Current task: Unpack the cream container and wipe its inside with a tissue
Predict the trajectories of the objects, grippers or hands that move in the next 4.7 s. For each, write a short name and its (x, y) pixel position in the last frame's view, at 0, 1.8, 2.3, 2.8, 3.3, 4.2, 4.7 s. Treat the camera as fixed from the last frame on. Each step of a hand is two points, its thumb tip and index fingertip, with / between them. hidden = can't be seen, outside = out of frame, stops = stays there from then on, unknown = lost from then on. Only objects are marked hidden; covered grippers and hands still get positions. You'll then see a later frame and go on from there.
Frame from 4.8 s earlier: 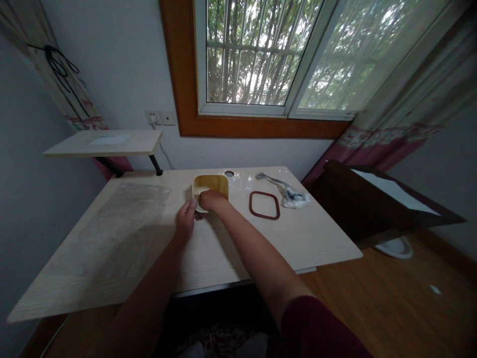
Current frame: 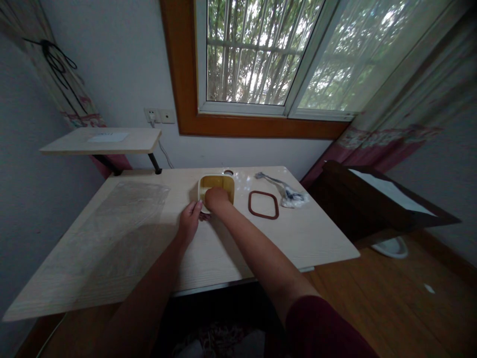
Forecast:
right hand: (207, 197)/(211, 197) (207, 203)/(210, 199) (204, 204)/(203, 203) (217, 216)/(212, 208) (219, 218)/(215, 205) (219, 219)/(216, 206) (216, 220)/(214, 204)

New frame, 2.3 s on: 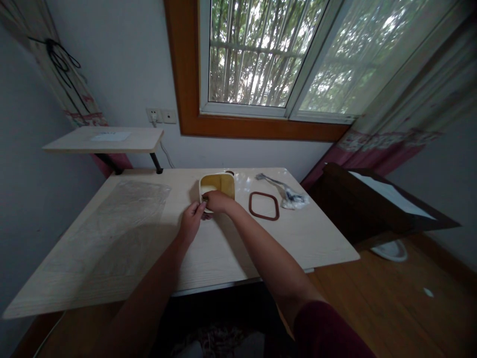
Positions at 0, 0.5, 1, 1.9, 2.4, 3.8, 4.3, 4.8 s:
right hand: (205, 204)/(204, 203) (218, 217)/(213, 209) (220, 218)/(216, 205) (220, 220)/(217, 206) (217, 221)/(215, 204) (215, 221)/(211, 205) (223, 214)/(217, 204) (224, 213)/(217, 204)

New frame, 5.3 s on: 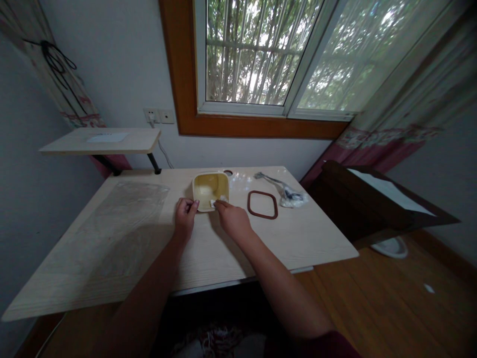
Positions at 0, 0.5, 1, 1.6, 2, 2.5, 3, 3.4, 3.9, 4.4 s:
white tissue: (216, 203) (215, 203) (216, 203) (216, 203) (216, 202) (217, 202) (220, 202) (219, 202) (216, 205) (223, 195)
left hand: (197, 202)/(195, 206) (198, 203)/(192, 204) (197, 203)/(192, 204) (197, 202)/(193, 205) (200, 204)/(195, 206) (203, 206)/(197, 208) (203, 206)/(198, 208) stops
right hand: (222, 213)/(214, 204) (223, 214)/(214, 205) (221, 212)/(214, 205) (221, 212)/(212, 204) (223, 211)/(213, 203) (217, 214)/(212, 204) (218, 216)/(215, 204) (219, 217)/(215, 204) (220, 207)/(214, 205) (229, 191)/(224, 192)

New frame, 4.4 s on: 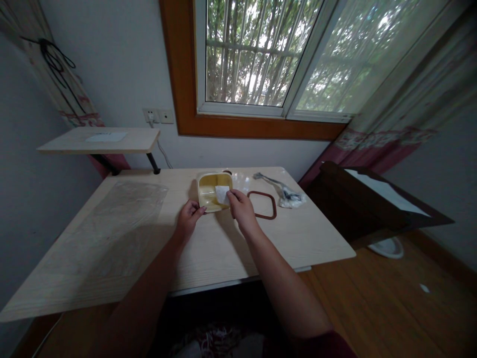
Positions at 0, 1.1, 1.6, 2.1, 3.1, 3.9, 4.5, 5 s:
cream square container: (214, 192) (207, 187) (203, 190) (204, 197) (210, 195) stops
white tissue: (222, 195) (214, 199) (220, 194) (222, 192) (226, 189) (209, 204) (216, 202) hidden
left hand: (206, 207)/(199, 210) (200, 204)/(197, 206) (179, 198)/(178, 196) (188, 198)/(184, 199) (196, 200)/(192, 205) stops
right hand: (229, 191)/(223, 192) (221, 207)/(214, 202) (225, 203)/(219, 204) (227, 201)/(223, 202) (230, 207)/(226, 204) (208, 222)/(199, 207) (215, 220)/(208, 205) (198, 209)/(202, 208)

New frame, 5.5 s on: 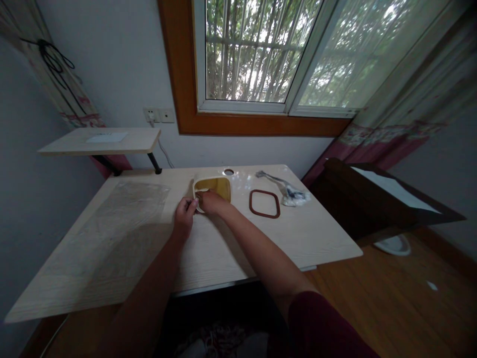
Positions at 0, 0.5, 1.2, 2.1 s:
right hand: (197, 202)/(197, 200) (196, 203)/(198, 199) (210, 197)/(213, 199) (206, 202)/(208, 201)

